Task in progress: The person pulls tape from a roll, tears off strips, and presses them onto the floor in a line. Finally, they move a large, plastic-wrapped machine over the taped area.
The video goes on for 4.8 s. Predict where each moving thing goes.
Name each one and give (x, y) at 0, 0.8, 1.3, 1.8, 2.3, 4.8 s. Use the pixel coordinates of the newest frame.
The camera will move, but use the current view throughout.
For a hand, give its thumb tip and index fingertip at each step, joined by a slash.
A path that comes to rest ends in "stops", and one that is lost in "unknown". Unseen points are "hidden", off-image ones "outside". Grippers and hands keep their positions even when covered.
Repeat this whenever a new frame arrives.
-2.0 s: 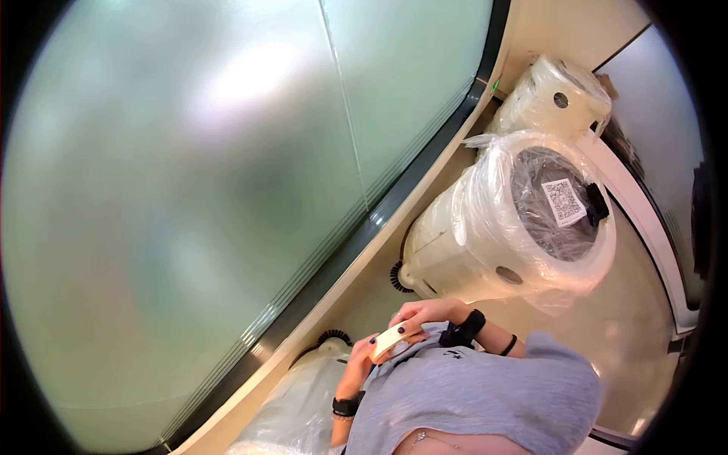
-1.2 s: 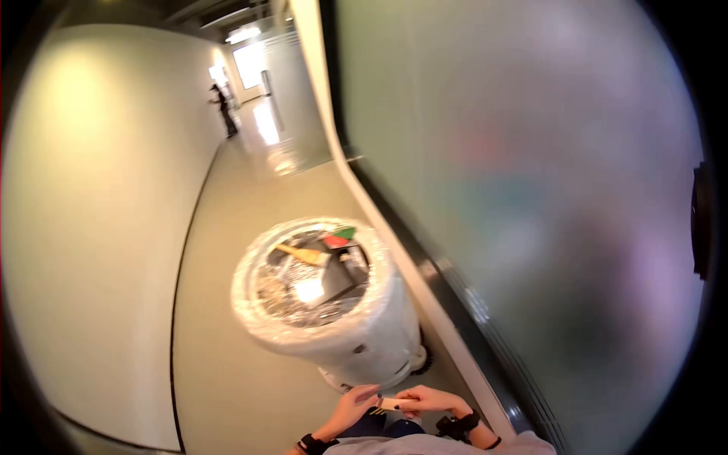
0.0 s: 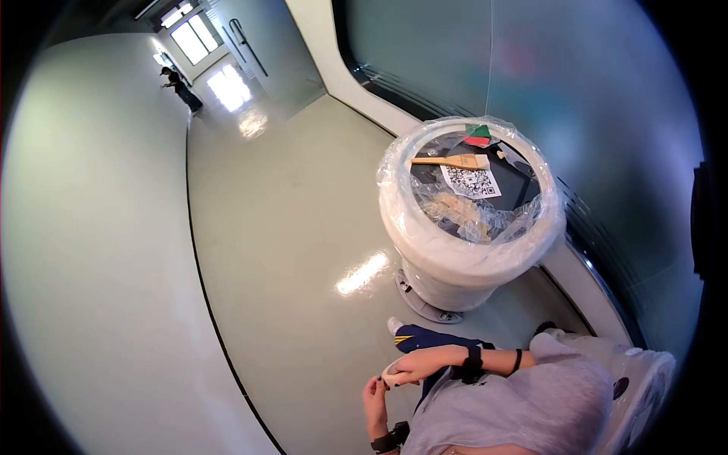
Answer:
roll of cream masking tape: (396, 372) (302, 304) (311, 275) (315, 226) (292, 220) hidden
left hand: (379, 376)/(384, 374) (282, 312)/(286, 313) (296, 278)/(299, 282) (301, 226)/(300, 234) (288, 210)/(284, 219) unknown
right hand: (394, 377)/(402, 381) (294, 314)/(305, 312) (301, 279)/(306, 282) (302, 228)/(310, 232) (291, 215)/(294, 221) unknown

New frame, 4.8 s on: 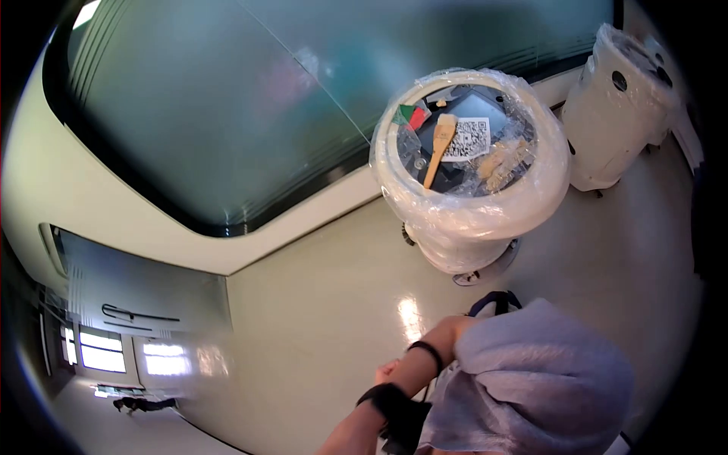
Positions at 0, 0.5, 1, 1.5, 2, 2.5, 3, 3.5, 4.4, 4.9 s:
roll of cream masking tape: hidden (381, 361) (287, 311) (240, 274) (233, 271) (197, 248) (201, 249) (200, 256) (201, 262) (181, 262)

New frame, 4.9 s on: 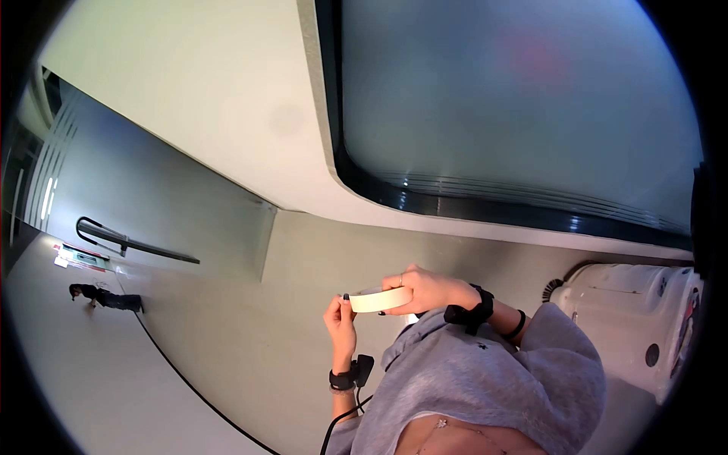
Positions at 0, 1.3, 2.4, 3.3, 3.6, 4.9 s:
roll of cream masking tape: (380, 299) (418, 279) (351, 339) (394, 295) (388, 311) hidden
left hand: (346, 293)/(349, 308) (347, 291)/(353, 296) (383, 316)/(379, 319) (402, 299)/(398, 296) (385, 311)/(380, 305) (388, 347)/(387, 346)
right hand: (390, 311)/(389, 298) (425, 277)/(424, 272) (442, 259)/(443, 262) (400, 300)/(395, 296) (387, 306)/(385, 306) (385, 248)/(387, 245)

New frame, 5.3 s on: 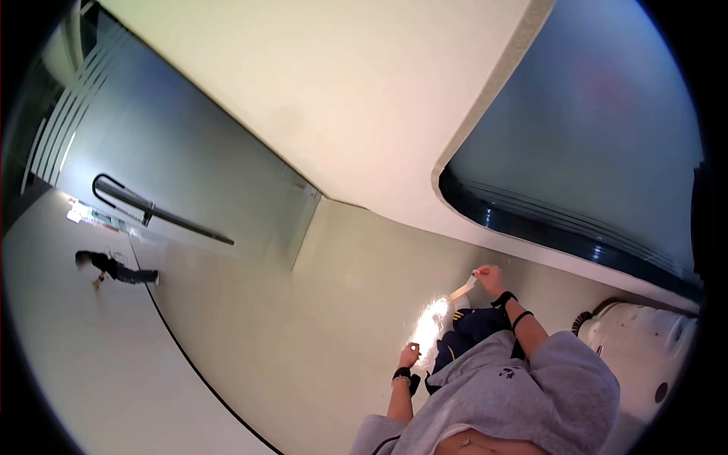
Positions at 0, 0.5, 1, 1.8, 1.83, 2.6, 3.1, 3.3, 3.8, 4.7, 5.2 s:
roll of cream masking tape: (462, 290) (470, 285) (387, 399) outside outside outside outside outside (571, 426) (632, 350) (578, 292)
left hand: (418, 343)/(419, 343) (403, 372)/(403, 370) (384, 396)/(377, 380) (528, 444)/(535, 437) (529, 447)/(535, 441) outside outside outside outside (577, 269)/(574, 267) (505, 255)/(503, 257)
right hand: (475, 270)/(476, 271) (450, 302)/(452, 302) (378, 402)/(372, 399) outside/(560, 448) outside/(565, 447) outside outside outside (554, 416)/(551, 413) (634, 349)/(626, 344) (585, 312)/(582, 304)

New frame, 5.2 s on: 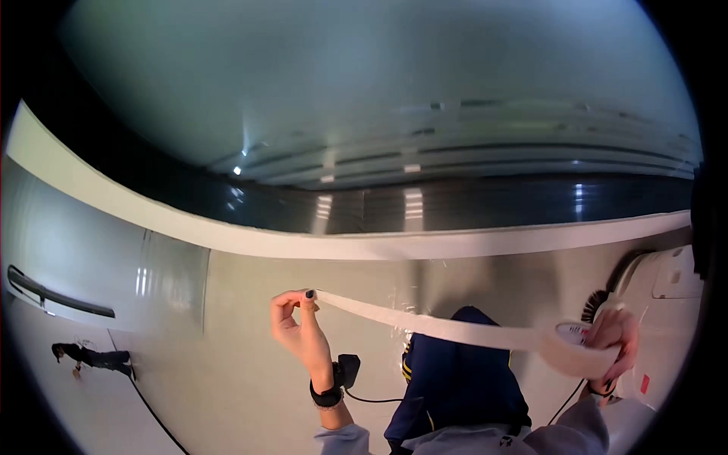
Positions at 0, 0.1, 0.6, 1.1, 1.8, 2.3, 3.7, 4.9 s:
roll of cream masking tape: (578, 348) (550, 352) (549, 361) (582, 351) (537, 206) (537, 228) (522, 194) (523, 202)
left hand: (312, 288)/(308, 294) (322, 298)/(319, 303) (242, 343)/(242, 352) (284, 217)/(281, 215) (324, 185)/(320, 188) (318, 207)/(315, 208) (325, 190)/(322, 191) (320, 187)/(315, 187)
right hand: (605, 377)/(595, 354) (573, 386)/(568, 363) (540, 367)/(550, 348) (590, 356)/(577, 339) (532, 231)/(538, 218) (528, 254)/(535, 245) (506, 212)/(522, 211) (508, 220)/(522, 218)

